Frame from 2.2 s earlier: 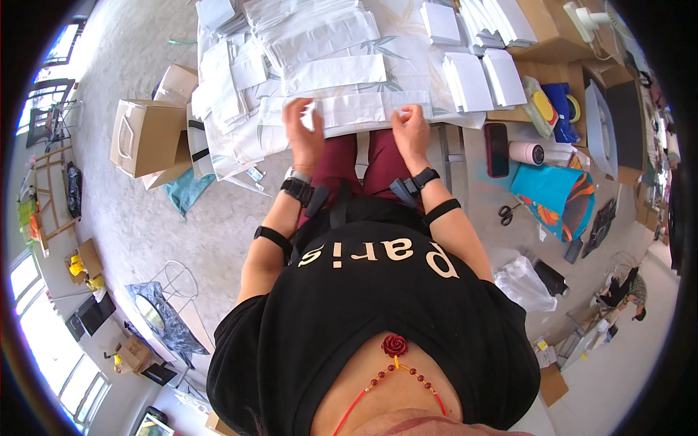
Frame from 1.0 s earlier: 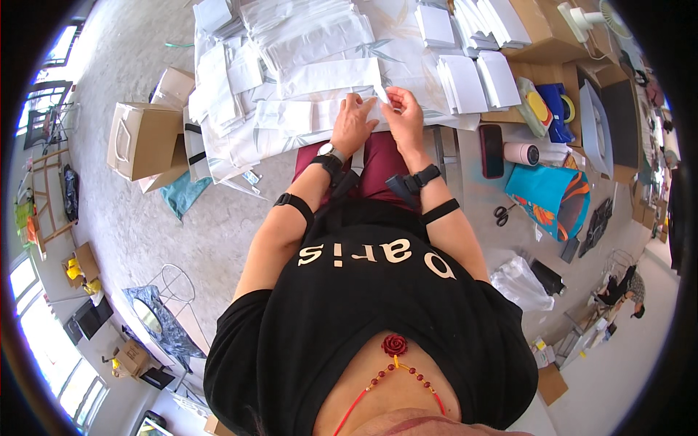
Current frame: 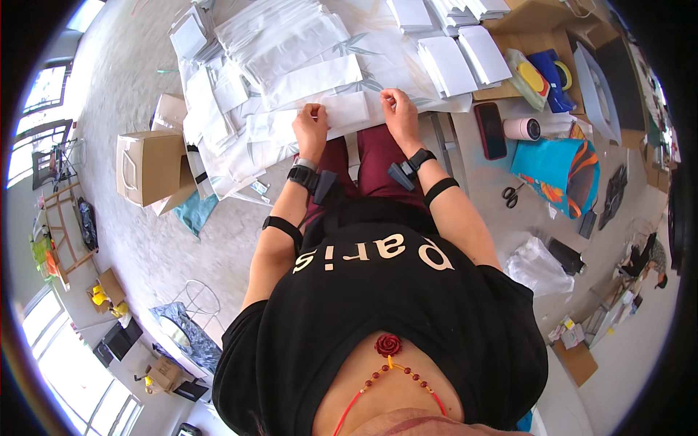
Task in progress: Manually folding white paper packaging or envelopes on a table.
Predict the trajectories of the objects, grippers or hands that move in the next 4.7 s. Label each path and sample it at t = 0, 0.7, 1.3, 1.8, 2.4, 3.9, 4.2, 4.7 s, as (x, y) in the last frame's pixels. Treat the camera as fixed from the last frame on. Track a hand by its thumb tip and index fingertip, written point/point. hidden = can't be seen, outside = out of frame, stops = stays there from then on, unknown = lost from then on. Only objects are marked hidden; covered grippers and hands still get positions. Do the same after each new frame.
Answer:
left hand: (322, 106)/(321, 108) (321, 110)/(320, 110) (319, 110)/(318, 111) (320, 109)/(319, 111) (321, 112)/(320, 115) (336, 139)/(327, 117) (256, 133)/(234, 134) (257, 134)/(249, 138)
right hand: (384, 99)/(384, 92) (366, 99)/(364, 92) (366, 100)/(364, 93) (363, 104)/(361, 95) (364, 112)/(360, 95) (365, 117)/(358, 95) (365, 112)/(359, 90) (363, 118)/(357, 94)

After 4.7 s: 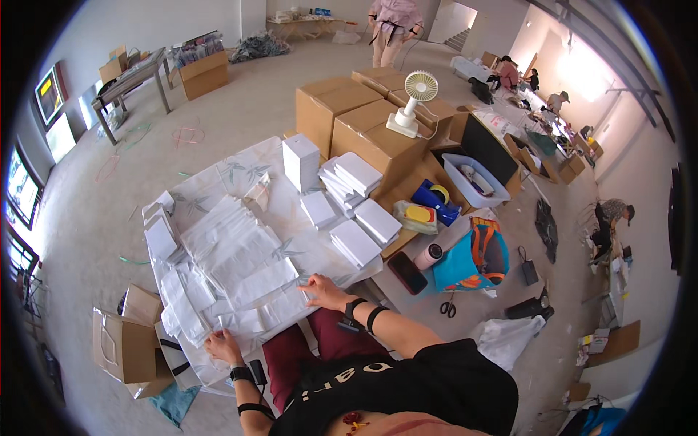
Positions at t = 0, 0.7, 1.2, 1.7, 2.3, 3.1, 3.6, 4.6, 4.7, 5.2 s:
white paper strip: (263, 316) (261, 317) (272, 314) (275, 304) (276, 302) (276, 305) (268, 311) (259, 302) (265, 297) (295, 297)
left hand: (225, 332)/(219, 334) (221, 330)/(216, 331) (223, 329)/(218, 329) (227, 322)/(223, 322) (228, 319)/(225, 317) (224, 319)/(221, 318) (220, 325)/(218, 325) (268, 328)/(233, 319) (266, 328)/(236, 320) (267, 329)/(258, 319)
right hand: (307, 305)/(298, 288) (306, 305)/(297, 288) (309, 304)/(300, 287) (316, 296)/(304, 278) (318, 293)/(306, 275) (318, 295)/(306, 277) (314, 297)/(301, 279) (271, 280)/(272, 279) (280, 276)/(280, 275) (325, 269)/(325, 269)

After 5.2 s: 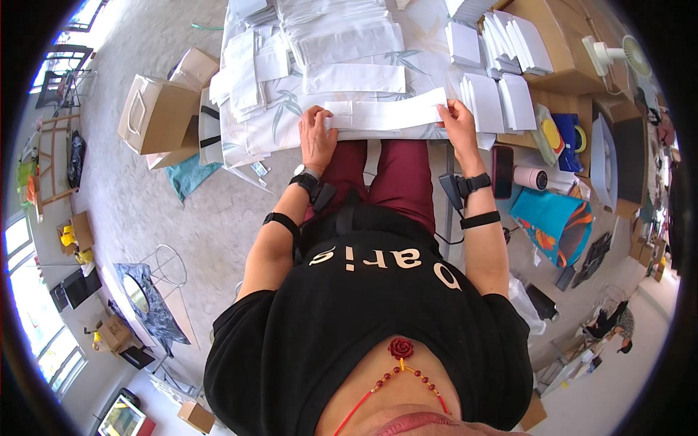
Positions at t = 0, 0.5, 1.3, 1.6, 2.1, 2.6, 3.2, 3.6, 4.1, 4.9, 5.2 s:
white paper strip: (386, 113) (386, 114) (383, 113) (391, 115) (372, 111) (350, 116) (348, 115) (344, 118) (337, 113) (341, 111) (344, 111)
left hand: (331, 130)/(329, 114) (330, 128)/(330, 117) (328, 126)/(328, 116) (337, 128)/(337, 119) (339, 125)/(337, 116) (329, 126)/(326, 117) (334, 129)/(332, 119) (327, 123)/(325, 117) (324, 115)/(324, 111) (332, 115)/(336, 112) (336, 115)/(339, 110)
right hand: (438, 105)/(437, 105) (440, 110)/(439, 110) (441, 116)/(446, 117) (451, 123)/(453, 123) (406, 114)/(406, 104) (371, 109)/(370, 104) (363, 120)/(361, 110) (357, 122)/(356, 108) (355, 127)/(351, 106) stops

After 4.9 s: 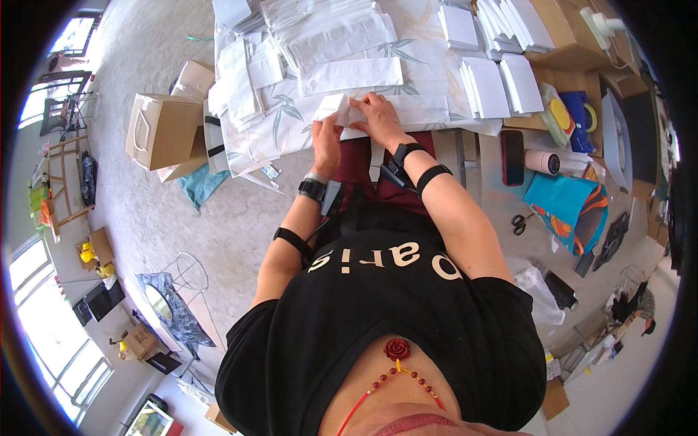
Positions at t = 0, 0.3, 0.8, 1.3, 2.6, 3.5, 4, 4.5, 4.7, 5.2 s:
white paper strip: (340, 110) (343, 109) (378, 111) (372, 111) (376, 109) (375, 115) (376, 113) (376, 117) (376, 111) (383, 119)
left hand: (331, 115)/(335, 112) (335, 114)/(338, 109) (375, 117)/(361, 101) (337, 110)/(332, 99) (375, 139)/(361, 103) (378, 144)/(365, 106) (377, 143)/(363, 104) (376, 142)/(362, 108) (362, 100)/(359, 86) (383, 81)/(380, 78)
right hand: (354, 125)/(349, 101) (354, 127)/(352, 99) (400, 101)/(401, 95) (395, 109)/(400, 95) (400, 105)/(402, 92) (384, 116)/(385, 108) (384, 118)/(386, 108) (388, 123)/(390, 108) (385, 123)/(386, 108) (384, 128)/(386, 113)

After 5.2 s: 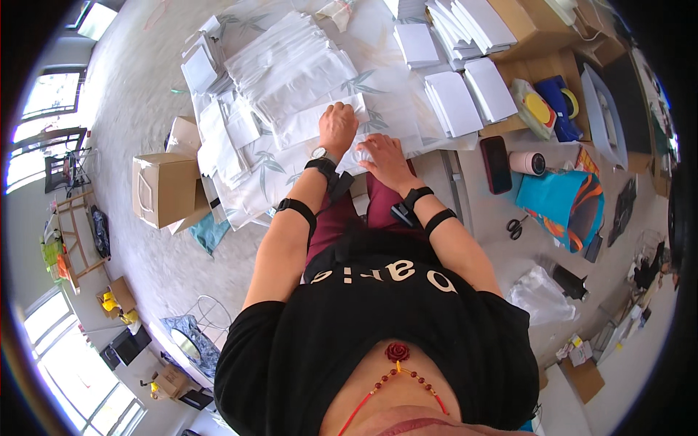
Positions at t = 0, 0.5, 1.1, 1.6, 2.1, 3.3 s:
white paper strip: (318, 120) (321, 118) (283, 115) (249, 135) (248, 138) (312, 158)
left hand: (353, 117)/(350, 115) (346, 113)/(344, 110) (281, 128)/(280, 122) (254, 152)/(248, 149) (249, 155)/(241, 155) (273, 174)/(263, 175)
right hand: (362, 164)/(360, 150) (363, 163)/(360, 149) (304, 142)/(302, 126) (257, 161)/(258, 149) (258, 157)/(257, 147) (368, 154)/(365, 160)

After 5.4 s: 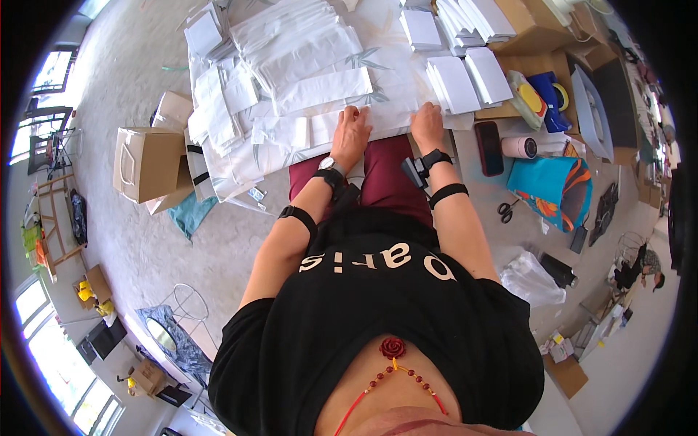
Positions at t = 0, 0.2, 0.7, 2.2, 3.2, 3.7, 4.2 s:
white paper strip: (333, 128) (329, 128) (333, 126) (313, 127) (311, 127) (311, 128) (315, 120)
left hand: (370, 129)/(368, 109) (370, 129)/(368, 108) (371, 129)/(369, 107) (333, 120)/(326, 129) (325, 122)/(320, 125) (262, 136)/(245, 136) (294, 118)/(283, 115)
right hand: (415, 113)/(425, 109) (414, 113)/(418, 111) (410, 115)/(418, 108) (383, 113)/(384, 108) (370, 125)/(365, 109) (374, 128)/(368, 109) (329, 120)/(343, 101)

